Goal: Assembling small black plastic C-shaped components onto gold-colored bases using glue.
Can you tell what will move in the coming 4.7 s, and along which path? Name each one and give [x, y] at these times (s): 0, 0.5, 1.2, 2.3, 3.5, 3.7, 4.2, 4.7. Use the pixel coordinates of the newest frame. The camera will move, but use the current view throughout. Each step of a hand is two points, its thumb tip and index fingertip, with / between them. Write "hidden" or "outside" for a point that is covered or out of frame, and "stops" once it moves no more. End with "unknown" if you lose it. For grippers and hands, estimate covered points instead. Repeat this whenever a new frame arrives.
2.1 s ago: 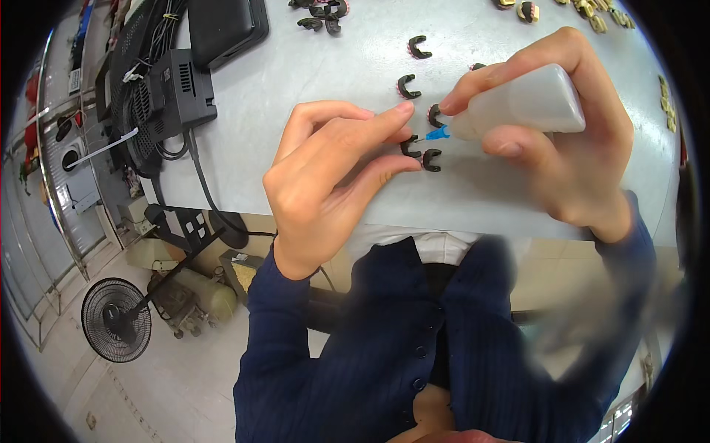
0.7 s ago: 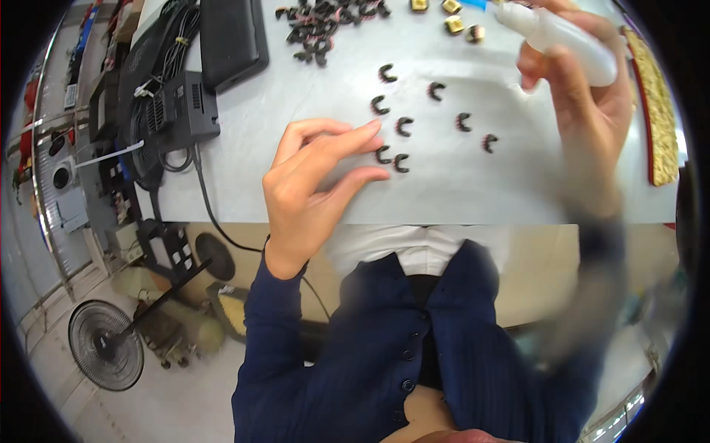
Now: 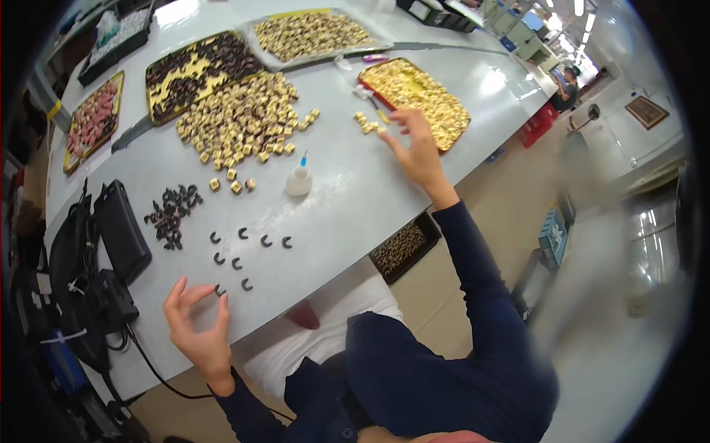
black C-shaped piece: [220, 290] [250, 300] [309, 302] hidden hidden hidden hidden hidden
black C-shaped piece: [286, 243] [286, 243] [286, 243] [286, 243] [295, 253] [300, 256] [304, 259] [308, 261]
small gold base: hidden [377, 148] [319, 296] hidden hidden hidden hidden hidden
small gold base: hidden hidden hidden hidden [355, 189] [329, 244] [317, 262] [323, 259]
left hand: [221, 302]/[188, 277] [258, 310]/[207, 302] [315, 304]/[277, 297] [334, 308]/[337, 301] [299, 261]/[264, 245] [308, 266]/[266, 257] [317, 279]/[278, 267] [311, 271]/[290, 248]
right hand: [387, 132]/[393, 118] [377, 152]/[376, 145] [322, 294]/[321, 288] [338, 312]/[325, 283] [356, 193]/[346, 180] [327, 248]/[314, 231] [320, 265]/[305, 260] [320, 262]/[306, 239]

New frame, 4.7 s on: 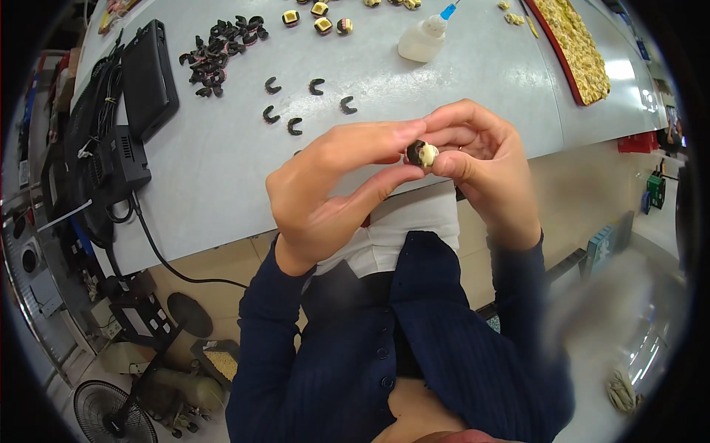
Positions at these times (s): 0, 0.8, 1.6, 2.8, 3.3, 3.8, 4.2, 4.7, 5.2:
black C-shaped piece: [414, 153] [407, 170] [420, 184] hidden hidden hidden hidden hidden hidden
black C-shaped piece: [347, 105] [347, 105] [347, 105] [347, 105] [360, 114] [386, 132] [392, 143] [395, 152] [402, 168]
small gold base: [427, 155] [427, 162] [428, 180] [474, 89] [455, 47] [433, 9] stops
small gold base: hidden hidden hidden hidden hidden [518, 19] [510, 61] [422, 145] [411, 165]
left hand: [410, 169]/[399, 125] [405, 179]/[381, 130] [407, 176]/[422, 149] [321, 126]/[322, 94] [356, 126]/[356, 82] [386, 144]/[370, 100] [390, 153]/[379, 111] [398, 161]/[371, 132] [405, 172]/[385, 141]
right hand: [431, 161]/[419, 120] [431, 171]/[411, 150] [433, 192]/[431, 180] [476, 99]/[471, 71] [512, 17]/[517, 8] [512, 43]/[515, 27] [506, 65]/[504, 47] [425, 146]/[414, 128] [419, 161]/[400, 149]

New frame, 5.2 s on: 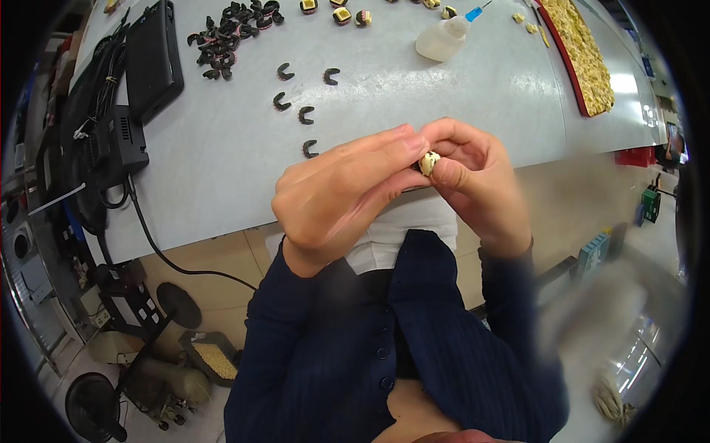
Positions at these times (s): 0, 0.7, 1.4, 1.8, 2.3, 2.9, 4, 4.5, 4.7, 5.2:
black C-shaped piece: [331, 76] [331, 76] [336, 82] [350, 86] [371, 92] [405, 165] [430, 211] [443, 187] [473, 148] [403, 60]
small gold base: hidden hidden hidden [532, 27] [539, 79] [439, 160] [444, 209] [440, 196] [478, 155] [405, 59]
left hand: [419, 169]/[406, 136] [421, 190]/[436, 174] [325, 95]/[326, 74] [346, 94]/[346, 67] [368, 108]/[373, 68] [413, 184]/[402, 139] [431, 208]/[433, 195] [430, 196]/[436, 173] [348, 172]/[320, 133] [300, 160]/[297, 115]
right hand: [435, 159]/[416, 146] [433, 186]/[427, 152] [526, 29]/[531, 14] [521, 26]/[522, 16] [528, 87]/[528, 59] [440, 165]/[429, 137] [436, 206]/[429, 176] [435, 201]/[417, 174] [466, 166]/[454, 143] [507, 61]/[513, 41]

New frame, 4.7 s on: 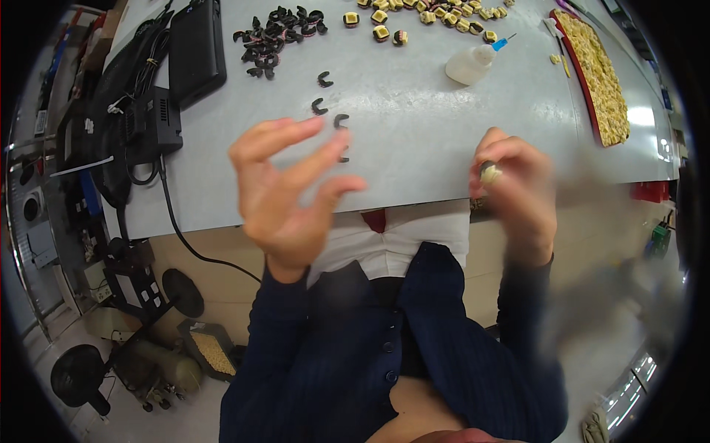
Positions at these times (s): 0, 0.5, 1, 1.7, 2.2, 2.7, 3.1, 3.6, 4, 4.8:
black C-shaped piece: [487, 167] [436, 75] stops
black C-shaped piece: [344, 159] [344, 159] [336, 155] [350, 193] [361, 201] [374, 199] [418, 162] hidden hidden hidden
small gold base: [490, 174] [437, 74] stops
small gold base: [555, 60] [555, 60] [518, 89] [401, 178] [388, 194] [391, 197] [426, 169] hidden hidden hidden
left hand: [372, 179]/[352, 140] [327, 164]/[330, 122] [335, 163]/[342, 118] [369, 196]/[341, 165] [383, 208]/[350, 175] [386, 209]/[362, 181] [375, 191]/[351, 158] [408, 210]/[425, 191] [378, 146]/[367, 83] [451, 113]/[440, 62]
right hand: [479, 183]/[470, 161] [527, 88]/[533, 68] [560, 62]/[559, 52] [406, 183]/[399, 158] [403, 192]/[387, 173] [395, 195]/[382, 176] [436, 169]/[409, 157] [422, 211]/[426, 174] [443, 123]/[458, 82] [578, 87]/[598, 79]

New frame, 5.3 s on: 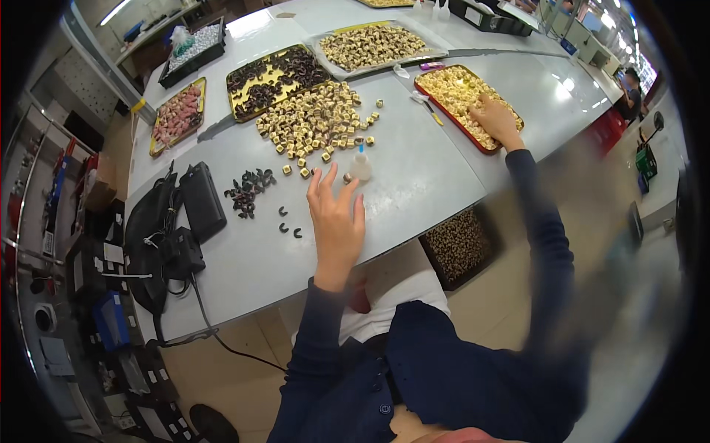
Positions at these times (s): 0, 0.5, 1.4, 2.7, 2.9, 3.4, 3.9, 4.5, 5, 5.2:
black C-shaped piece: [297, 233] [297, 233] [297, 233] [295, 235] [297, 237] [323, 240] [338, 246] [350, 231] [350, 227] [350, 239]
small gold base: hidden hidden hidden [413, 207] [374, 218] [345, 232] [345, 243] [355, 234] [353, 225] [355, 237]
handful of gold bases: [479, 111] [482, 104] [437, 152] stops
left hand: [357, 200]/[356, 184] [316, 226]/[322, 212] [278, 247]/[282, 232] [294, 245]/[292, 231] [297, 245]/[295, 233] [325, 244]/[320, 232] [339, 248]/[336, 234] [348, 251]/[339, 225] [348, 247]/[338, 223] [352, 246]/[345, 226]
right hand: [470, 108]/[480, 100] [470, 101]/[476, 92] [467, 133]/[477, 120] [416, 212]/[416, 182] [378, 225]/[371, 201] [347, 235]/[342, 211] [347, 243]/[339, 213] [358, 243]/[340, 222] [358, 227]/[342, 217] [353, 237]/[341, 202]

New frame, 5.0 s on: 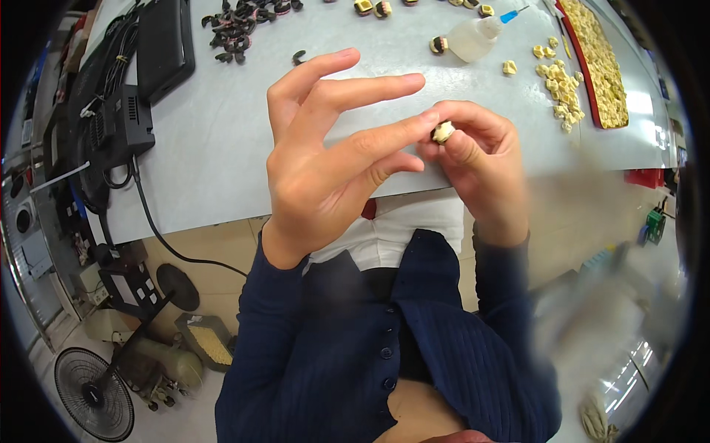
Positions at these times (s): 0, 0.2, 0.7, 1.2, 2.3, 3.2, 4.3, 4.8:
black C-shaped piece: [438, 134] [432, 157] [423, 82] [465, 91] stops
black C-shaped piece: [296, 89] [296, 89] [296, 89] [289, 89] [422, 165] [428, 189] [417, 166] hidden
small gold base: [444, 132] [440, 156] [420, 84] [466, 89] stops
small gold base: hidden hidden hidden hidden [441, 166] [438, 184] [420, 164] hidden
left hand: [423, 170]/[421, 119] [425, 166]/[432, 129] [351, 120]/[356, 73] [297, 101]/[289, 49] [423, 173]/[397, 122] [448, 211]/[451, 164] [429, 181]/[430, 136] [308, 83]/[300, 37]
right hand: [451, 141]/[423, 104] [439, 158]/[430, 78] [422, 100]/[432, 63] [527, 85]/[543, 73] [441, 168]/[452, 154] [441, 177]/[451, 169] [423, 156]/[427, 148] [496, 68]/[533, 41]

